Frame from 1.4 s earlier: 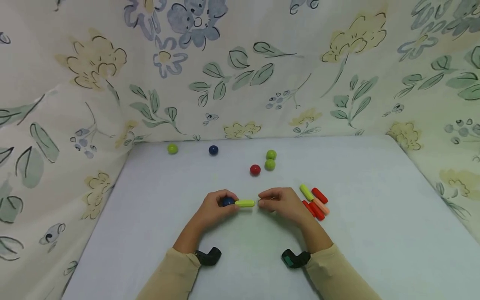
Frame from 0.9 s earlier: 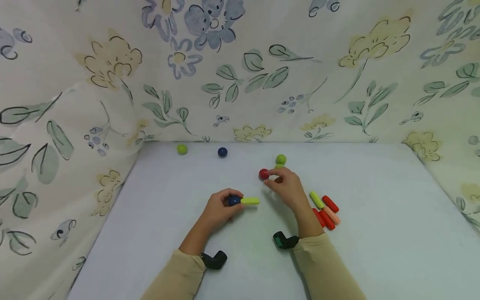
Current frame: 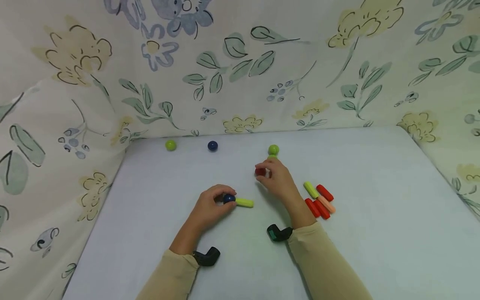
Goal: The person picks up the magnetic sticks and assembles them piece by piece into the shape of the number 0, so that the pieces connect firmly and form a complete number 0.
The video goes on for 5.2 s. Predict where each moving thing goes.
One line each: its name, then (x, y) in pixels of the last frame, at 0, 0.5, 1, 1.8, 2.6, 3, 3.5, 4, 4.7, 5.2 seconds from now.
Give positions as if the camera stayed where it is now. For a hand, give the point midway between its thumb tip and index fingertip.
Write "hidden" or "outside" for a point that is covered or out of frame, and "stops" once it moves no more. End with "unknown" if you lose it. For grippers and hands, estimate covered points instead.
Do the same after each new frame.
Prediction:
dark blue magnetic ball: (229, 198) (227, 194) (226, 192) (231, 196) (241, 211) (242, 216) (237, 228) stops
yellow-green magnetic stick: (245, 203) (242, 193) (241, 191) (245, 191) (244, 196) (243, 201) (236, 212) stops
red magnetic ball: (260, 172) (264, 179) (261, 186) (258, 183) (248, 183) (243, 186) (236, 196) stops
left hand: (235, 200) (231, 194) (231, 192) (234, 196) (240, 209) (238, 205) (234, 194) stops
right hand: (256, 174) (259, 181) (257, 189) (255, 185) (249, 185) (241, 189) (235, 199) (256, 173) (267, 168) (302, 175)

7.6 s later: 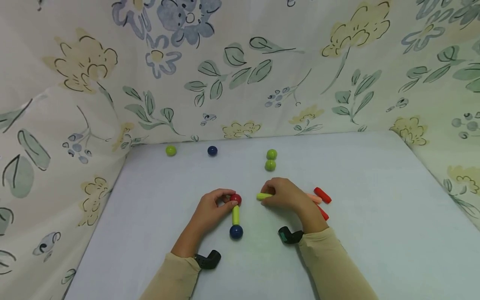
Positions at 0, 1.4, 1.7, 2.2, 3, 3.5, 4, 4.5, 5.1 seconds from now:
dark blue magnetic ball: (236, 232) (238, 232) (240, 232) (237, 234) (237, 235) (235, 234) (235, 234) (235, 233) (247, 233)
yellow-green magnetic stick: (265, 196) (251, 199) (251, 198) (247, 200) stops
green magnetic ball: (270, 165) (270, 165) (270, 165) (270, 165) (271, 170) (267, 185) (264, 193) (261, 196) (259, 192)
right hand: (261, 200) (248, 201) (248, 200) (247, 201) (268, 174) (264, 186) (261, 194) (258, 199) (256, 193)

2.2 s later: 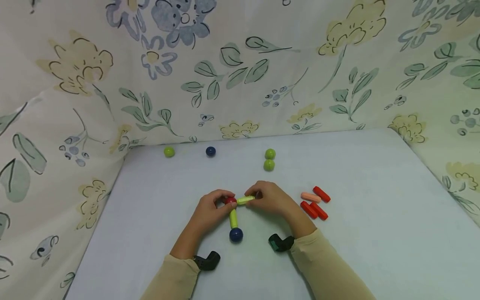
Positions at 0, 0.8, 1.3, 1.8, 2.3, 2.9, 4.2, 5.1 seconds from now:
dark blue magnetic ball: (236, 235) (236, 235) (234, 235) (234, 235) (234, 234) (245, 234) (253, 243) (253, 242)
yellow-green magnetic stick: (233, 218) (234, 218) (233, 218) (232, 218) (232, 218) (238, 218) (238, 236) (237, 236)
red magnetic ball: (230, 202) (230, 202) (230, 202) (229, 201) (229, 201) (231, 203) (222, 229) (222, 229)
yellow-green magnetic stick: (245, 200) (245, 201) (245, 201) (244, 200) (245, 199) (245, 198) (229, 214) (229, 215)
green magnetic ball: (269, 165) (269, 170) (266, 185) (262, 193) (260, 196) (258, 192) (236, 200) (235, 200)
right hand: (245, 201) (266, 174) (263, 186) (260, 194) (256, 199) (255, 193) (239, 201) (305, 193)

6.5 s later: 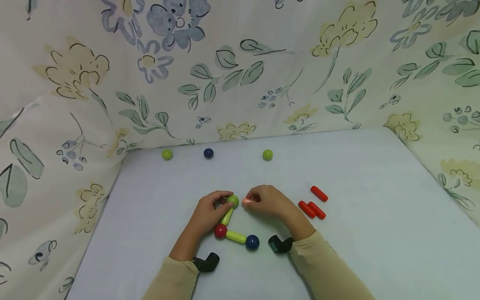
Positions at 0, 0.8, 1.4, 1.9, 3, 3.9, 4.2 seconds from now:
right hand: (244, 205) (243, 209) (242, 208) (241, 209) (241, 207) (253, 192) (253, 190)

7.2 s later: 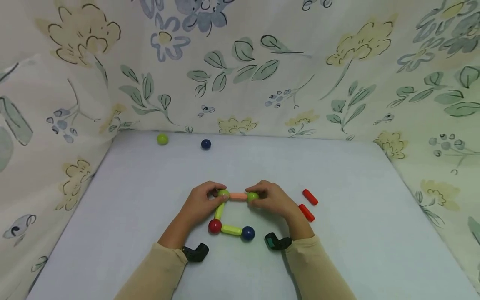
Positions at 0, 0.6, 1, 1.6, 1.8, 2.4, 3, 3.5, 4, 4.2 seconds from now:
dark blue magnetic ball: (247, 233) (246, 233) (245, 233) (246, 233) (246, 233) (247, 231) (246, 230) (246, 231) (246, 215) (238, 215)
yellow-green magnetic stick: (231, 230) (230, 230) (230, 230) (230, 229) (230, 230) (230, 228) (230, 227) (231, 227) (235, 205) (229, 202)
red magnetic ball: (215, 226) (213, 225) (214, 225) (214, 225) (214, 225) (214, 224) (214, 223) (215, 222) (223, 195) (220, 191)
yellow-green magnetic stick: (219, 211) (219, 210) (218, 210) (219, 209) (219, 210) (219, 209) (219, 208) (220, 208) (234, 184) (232, 183)
green magnetic ball: (223, 194) (223, 194) (223, 194) (224, 194) (223, 194) (222, 193) (223, 192) (225, 193) (242, 175) (242, 176)
peach magnetic stick: (238, 197) (238, 196) (238, 196) (239, 196) (238, 196) (237, 195) (238, 194) (239, 194) (254, 182) (252, 185)
green magnetic ball: (253, 197) (252, 198) (252, 198) (253, 197) (253, 198) (252, 196) (252, 196) (254, 196) (266, 188) (262, 194)
red magnetic stick: (310, 197) (310, 197) (310, 197) (283, 192) (269, 195) (264, 195) (265, 195) (265, 195) (271, 202) (274, 206)
right hand: (247, 198) (262, 189) (307, 188) (281, 194) (268, 197) (260, 197) (260, 197) (251, 195) (263, 188) (261, 192)

